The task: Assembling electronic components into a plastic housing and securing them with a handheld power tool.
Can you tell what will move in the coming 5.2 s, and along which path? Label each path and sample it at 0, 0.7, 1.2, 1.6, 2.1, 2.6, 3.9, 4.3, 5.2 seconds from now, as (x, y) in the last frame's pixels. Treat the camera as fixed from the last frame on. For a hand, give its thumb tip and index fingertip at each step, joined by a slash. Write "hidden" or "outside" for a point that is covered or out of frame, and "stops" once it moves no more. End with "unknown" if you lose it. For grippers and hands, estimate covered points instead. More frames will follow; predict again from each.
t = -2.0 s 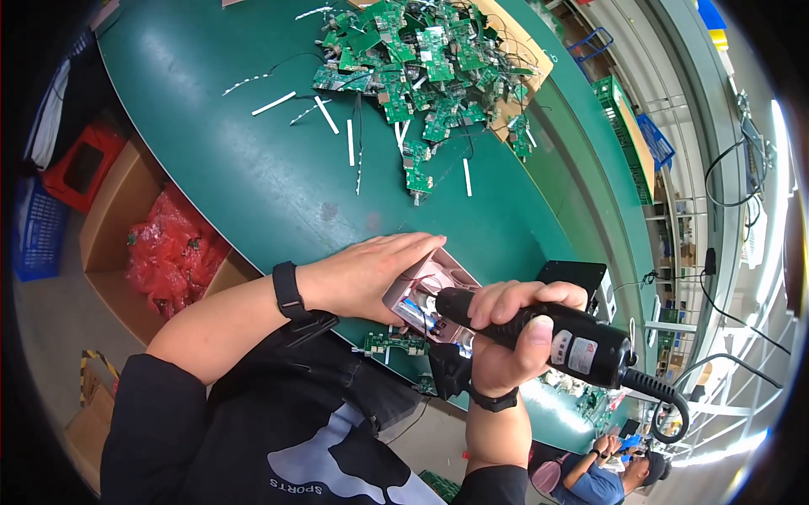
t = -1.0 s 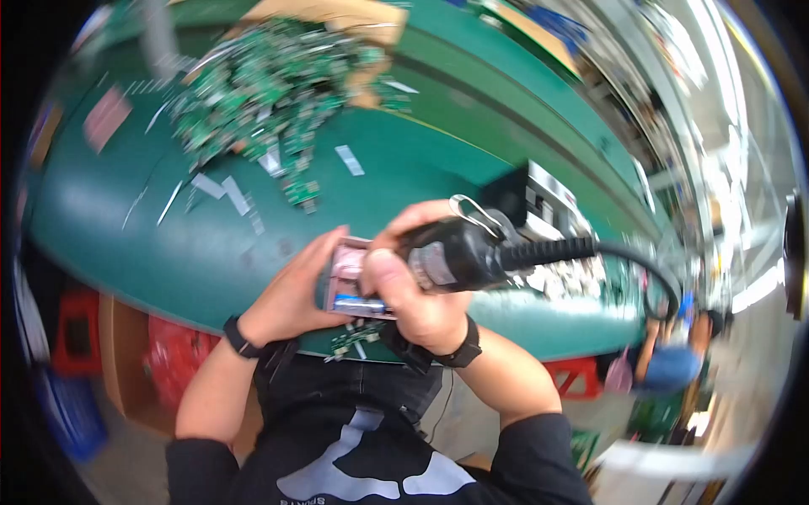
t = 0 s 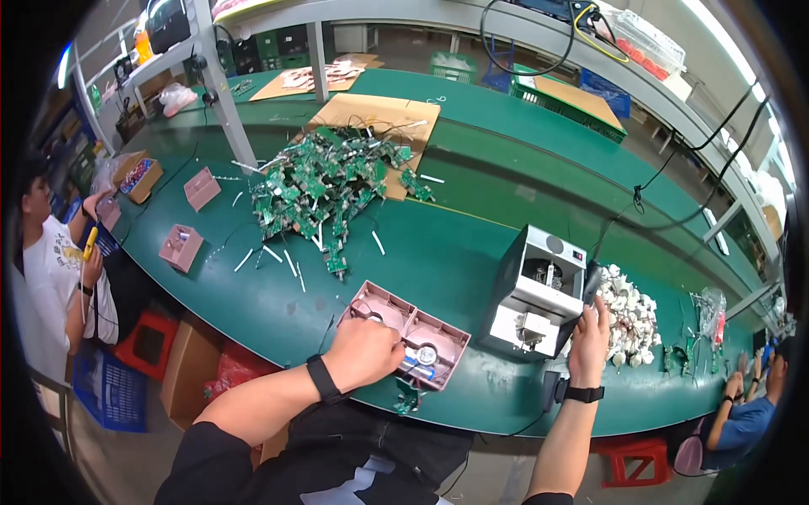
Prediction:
pink plastic housing: (379, 316) (459, 170) (480, 176) stops
pink plastic housing: (434, 350) (503, 189) (514, 193) stops
pink plastic housing: (181, 247) (181, 247) (181, 247) (181, 247) (192, 251) (316, 357) (397, 349) (407, 363) (440, 359)
pink plastic housing: (202, 188) (202, 188) (202, 188) (202, 188) (202, 188) (202, 188) (221, 291) (371, 336) (371, 336)
left hand: (401, 348)/(385, 347) (485, 183)/(469, 181) (356, 255)/(353, 236) (200, 260)/(172, 244) (188, 257)/(176, 263) (317, 336)/(330, 323) (256, 313)/(251, 293) (283, 314)/(274, 285) (339, 268)/(343, 248)
right hand: (590, 308)/(592, 298) (575, 336)/(579, 332) (589, 330)/(592, 329) (596, 347)/(598, 343) (467, 404)/(478, 396) (392, 390)/(403, 363) (421, 372)/(439, 356) (437, 382)/(452, 367) (475, 410)/(486, 399)

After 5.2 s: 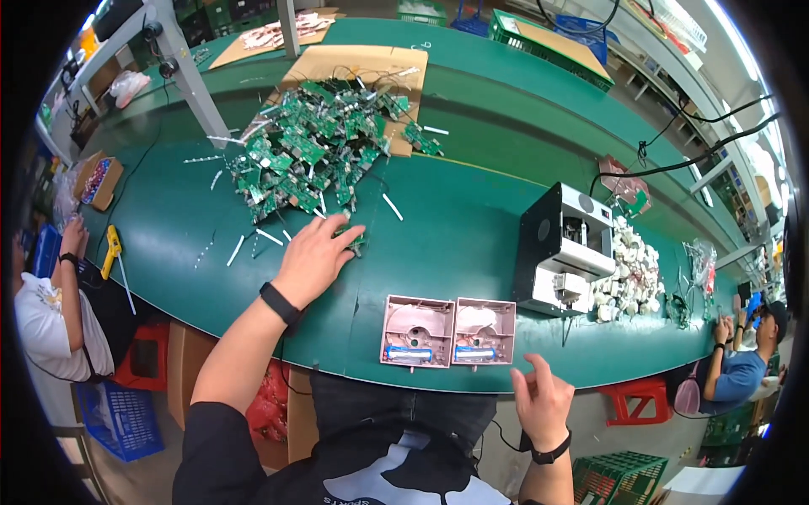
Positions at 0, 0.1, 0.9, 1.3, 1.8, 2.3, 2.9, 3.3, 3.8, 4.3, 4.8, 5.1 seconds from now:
pink plastic housing: (484, 332) (484, 332) (484, 332) (484, 331) (486, 330) (489, 333) (493, 335) (490, 337) (495, 339) (498, 371) (494, 330) (482, 319)
green circuit board with wire: (353, 240) (348, 232) (516, 443) (516, 464) (517, 440) (517, 426) (477, 402) (483, 407) (480, 425) (508, 435) (485, 383) (476, 375)
left hand: (354, 244)/(356, 221) (353, 234)/(356, 213) (476, 400)/(482, 344) (465, 362)/(495, 302) (466, 361)/(499, 304) (469, 364)/(499, 311) (461, 373)/(490, 338) (460, 377)/(488, 354) (456, 380)/(490, 361) (465, 409)/(498, 391) (472, 372)/(485, 352) (466, 356)/(473, 336)
right hand: (518, 374)/(527, 362) (516, 372)/(525, 360) (511, 428)/(515, 422) (507, 459)/(499, 460) (510, 440)/(503, 440) (509, 426)/(500, 428) (464, 407)/(465, 406) (467, 410)/(470, 401) (461, 420)/(472, 408) (503, 378)/(516, 351) (476, 391)/(473, 376) (475, 385)/(480, 367)

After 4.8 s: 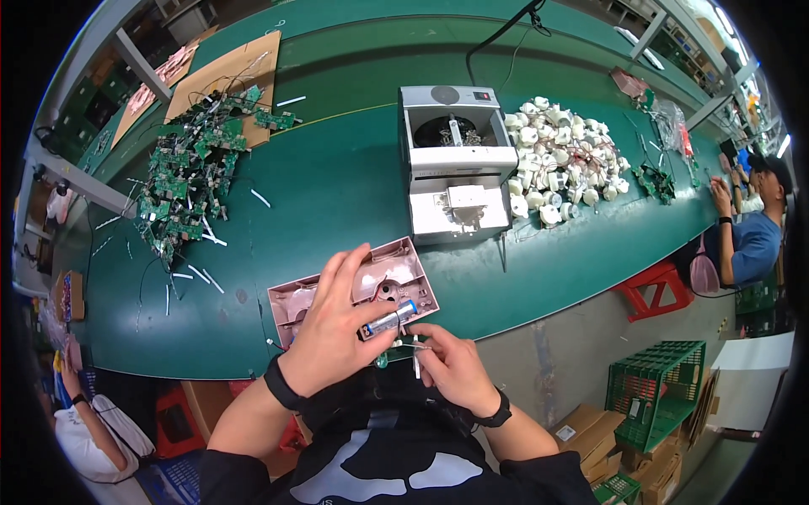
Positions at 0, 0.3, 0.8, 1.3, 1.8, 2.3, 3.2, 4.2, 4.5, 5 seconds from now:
pink plastic housing: (389, 285) (378, 275) stops
pink plastic housing: (296, 309) (296, 309) (296, 309) (296, 309) (296, 309) (296, 309) (283, 324) (229, 377) (266, 390) (295, 311)
green circuit board with wire: (402, 348) (385, 343) (375, 333) stops
green circuit board with wire: hidden hidden hidden (210, 210) (350, 366) (369, 470) (308, 407) (244, 456) (293, 479) (312, 368)
left hand: (387, 339)/(393, 312) (380, 321)/(379, 296) (270, 268)/(258, 239) (216, 206)/(210, 204) (339, 391)/(349, 378) (313, 360)/(263, 277) (298, 366)/(282, 326) (275, 419)/(246, 397) (287, 428)/(265, 406) (306, 356)/(304, 334)
right hand: (415, 353)/(409, 337) (414, 346)/(413, 324) (474, 325)/(476, 320) (415, 352)/(416, 350) (370, 363)/(366, 342) (408, 462)/(401, 443) (332, 413)/(334, 393) (329, 371)/(326, 344) (316, 396)/(305, 384) (333, 372)/(343, 369)

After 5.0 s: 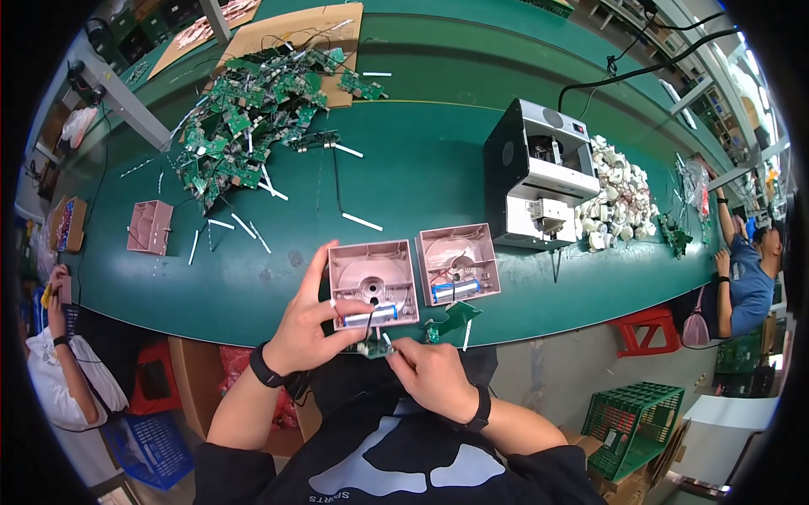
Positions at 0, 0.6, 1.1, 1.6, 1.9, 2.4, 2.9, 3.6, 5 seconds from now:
pink plastic housing: (373, 284) (383, 273) (380, 262) stops
green circuit board with wire: (375, 346) (379, 324) stops
small white motor: hidden hidden hidden hidden (586, 255) (664, 178) (655, 218) (612, 267) (547, 356)
left hand: (362, 333)/(369, 310) (367, 322)/(374, 298) (352, 316)/(361, 275) (289, 334)/(264, 291) (349, 358)/(335, 323) (441, 390)/(445, 364) (521, 389)/(529, 362) (615, 246)/(616, 253) (569, 337)/(571, 346)
right hand: (386, 353)/(394, 351) (495, 290)/(507, 273) (577, 259)/(583, 258) (582, 244)/(599, 240) (579, 252)/(594, 245) (668, 165)/(660, 164) (643, 213)/(637, 219) (630, 263)/(635, 240) (624, 213)/(621, 212)

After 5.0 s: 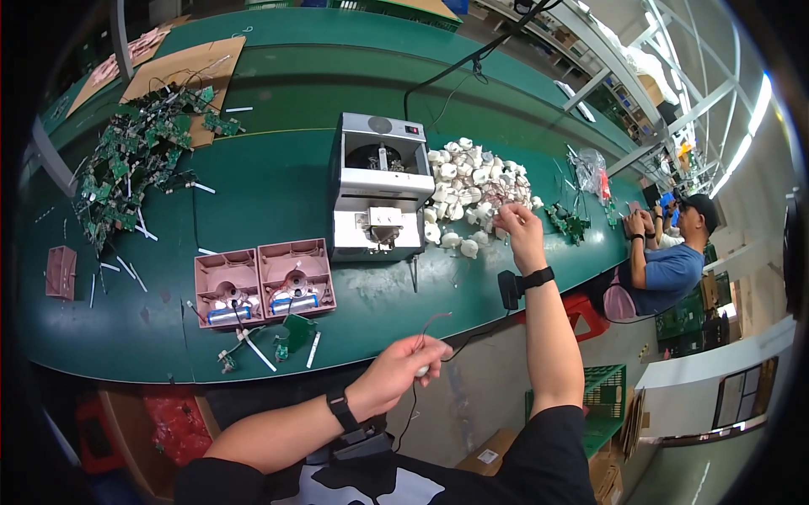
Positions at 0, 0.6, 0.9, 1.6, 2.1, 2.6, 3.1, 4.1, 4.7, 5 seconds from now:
small white motor: (421, 369) (342, 434) (312, 420) (266, 409) (260, 391) (261, 378) hidden hidden hidden hidden
small white motor: (502, 225) (454, 241) (505, 199) (293, 393) (299, 391) (343, 329) (316, 291) (300, 291) stops
left hand: (440, 347)/(448, 355) (375, 451)/(389, 439) (344, 439)/(361, 424) (293, 410)/(301, 367) (284, 384)/(302, 357) (298, 376)/(285, 326) (286, 362)/(303, 318) stops
right hand: (498, 210)/(496, 209) (454, 241)/(462, 228) (492, 209)/(502, 191) (299, 415)/(295, 382) (306, 403)/(298, 371) (352, 349)/(352, 322) (335, 304)/(326, 281) (317, 302)/(302, 281) stops

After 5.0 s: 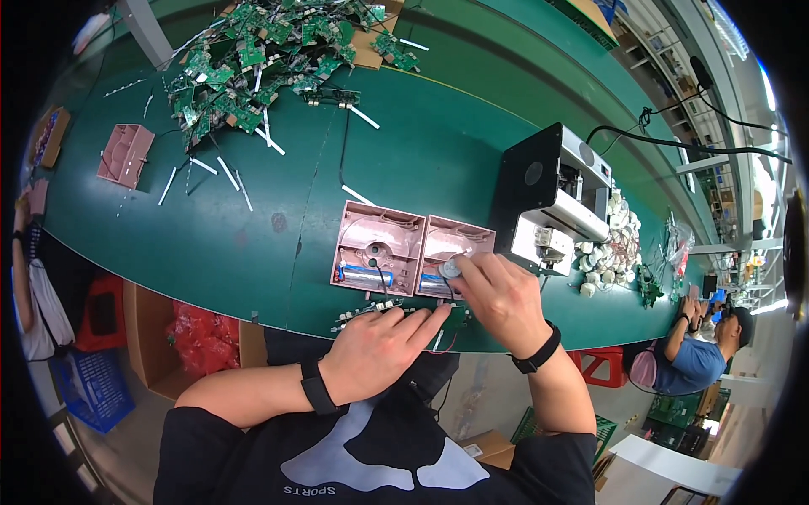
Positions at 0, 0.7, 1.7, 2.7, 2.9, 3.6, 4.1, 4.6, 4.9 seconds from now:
small white motor: hidden hidden (386, 356) (418, 314) (423, 281) (380, 254) stops
left hand: (409, 340)/(442, 304) (411, 346)/(446, 315) (388, 368)/(406, 333) (346, 303)/(368, 259) (354, 296)/(387, 268) (352, 293)/(381, 281) (349, 294)/(376, 284) (347, 284)/(359, 264) (337, 278)/(343, 241)
right hand: (460, 282)/(460, 261) (473, 298)/(458, 273) (444, 353)/(440, 338) (421, 335)/(427, 298) (430, 302)/(436, 268) (390, 280)/(387, 264) (386, 278)/(384, 264) (377, 268)/(378, 255) (399, 262)/(396, 254)

